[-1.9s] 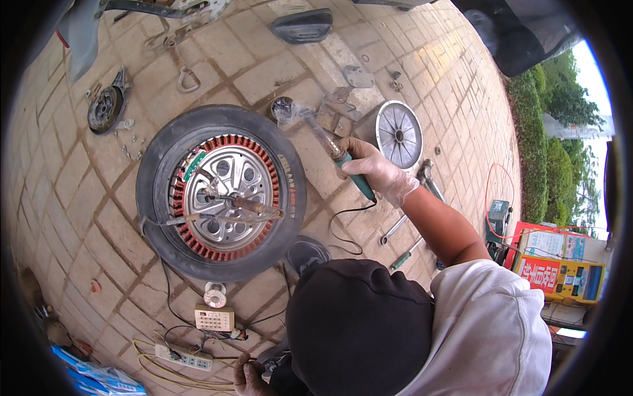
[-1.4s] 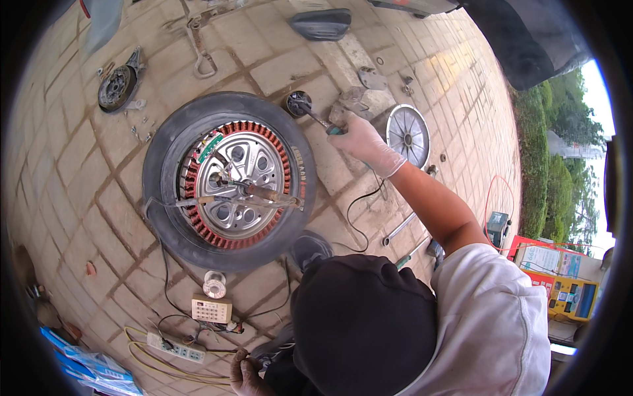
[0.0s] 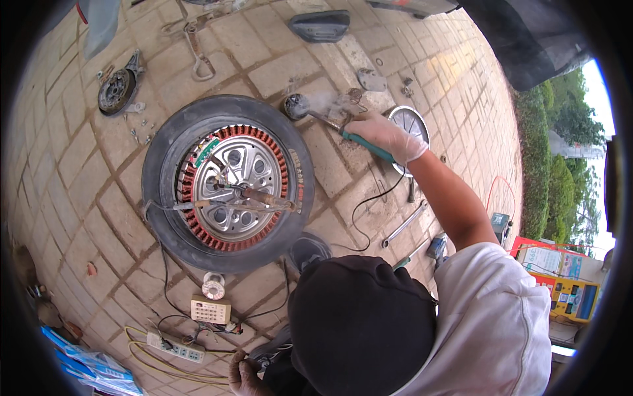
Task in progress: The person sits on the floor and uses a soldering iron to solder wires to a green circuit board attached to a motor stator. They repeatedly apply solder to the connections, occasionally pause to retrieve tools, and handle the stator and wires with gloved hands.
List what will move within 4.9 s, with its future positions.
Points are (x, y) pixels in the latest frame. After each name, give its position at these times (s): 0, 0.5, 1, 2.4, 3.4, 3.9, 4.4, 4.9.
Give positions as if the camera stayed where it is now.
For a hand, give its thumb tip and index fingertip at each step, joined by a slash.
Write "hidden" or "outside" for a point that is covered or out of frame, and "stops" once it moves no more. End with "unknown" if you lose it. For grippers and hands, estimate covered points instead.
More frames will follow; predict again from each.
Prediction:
soldering iron with green handle: (348, 135) (365, 142) (376, 99) hidden hidden hidden hidden hidden
right hand: (347, 127)/(348, 134) (367, 126)/(359, 135) (366, 101)/(360, 108) unknown

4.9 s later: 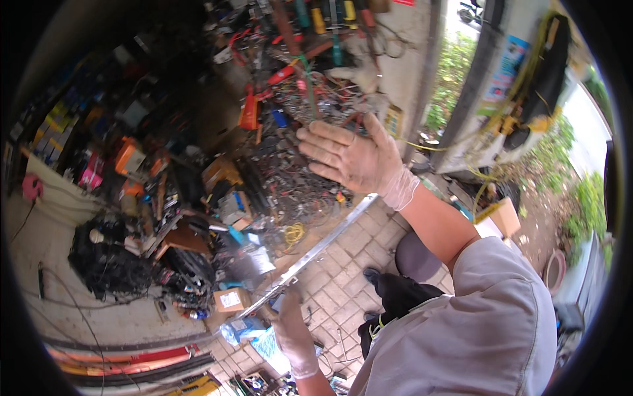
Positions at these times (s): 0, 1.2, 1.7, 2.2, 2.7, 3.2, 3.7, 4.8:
black cloth with yellow trim: (547, 74) (547, 74) (547, 74) (547, 74) (547, 74) (547, 74) (589, 94) hidden
left hand: (275, 321)/(286, 294) (477, 224)/(478, 224) (556, 254)/(569, 251) (576, 294)/(572, 310) (558, 267)/(556, 269) (494, 174)/(499, 176) (533, 106)/(525, 94) (577, 128)/(561, 107)
right hand: (368, 112)/(313, 129) (498, 213)/(498, 197) (577, 292)/(578, 264) (570, 312)/(573, 307) (547, 307)/(542, 311) (537, 189)/(530, 189) (578, 139)/(572, 130) (565, 119)/(561, 117)

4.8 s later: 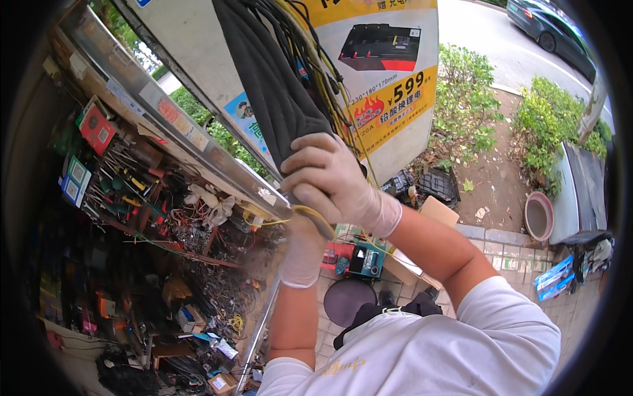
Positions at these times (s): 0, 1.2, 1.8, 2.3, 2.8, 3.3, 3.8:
black cloth with yellow trim: (280, 107) (251, 87) (363, 1) (258, 89) (283, 100) (573, 205) hidden
left hand: (293, 214)/(309, 156) (239, 151)/(270, 121) (282, 164)/(310, 133) (234, 159)/(268, 118) (261, 139)/(280, 120) (278, 113)/(269, 101) (416, 241)/(409, 222)
right hand: (306, 184)/(302, 183) (332, 161)/(298, 150) (321, 102)/(279, 98) (293, 216)/(282, 155) (358, 148)/(311, 139) (390, 186)/(337, 179) unknown

